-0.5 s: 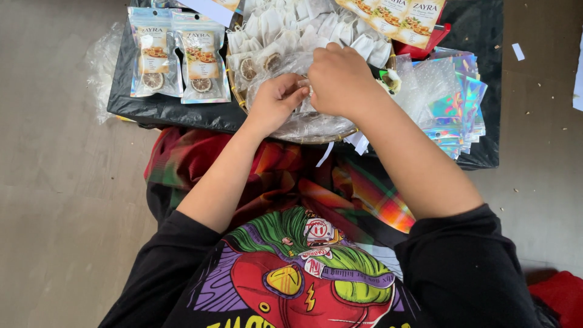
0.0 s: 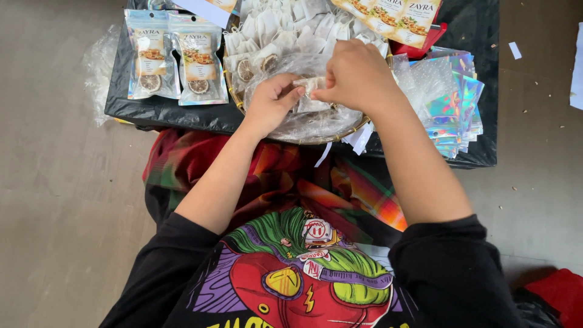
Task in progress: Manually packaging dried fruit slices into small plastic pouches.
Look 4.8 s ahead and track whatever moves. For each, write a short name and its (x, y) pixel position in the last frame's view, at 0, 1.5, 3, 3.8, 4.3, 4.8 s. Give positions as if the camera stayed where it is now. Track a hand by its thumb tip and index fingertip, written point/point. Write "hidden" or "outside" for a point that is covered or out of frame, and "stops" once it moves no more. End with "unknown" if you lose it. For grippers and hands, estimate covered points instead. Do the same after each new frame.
small clear pouch with tea bag and dried citrus slice: (312, 94) (312, 93) (310, 93) (315, 89) (327, 86) (319, 89)
left hand: (303, 89)/(305, 87) (301, 85)/(303, 89) (304, 98)/(302, 84) (292, 89)/(305, 80) (307, 97)/(301, 68) (310, 102)/(307, 79)
right hand: (314, 96)/(336, 92) (322, 92)/(329, 102) (320, 95)/(329, 93) (303, 119)/(327, 79) (330, 94)/(332, 81) (337, 93)/(334, 73)

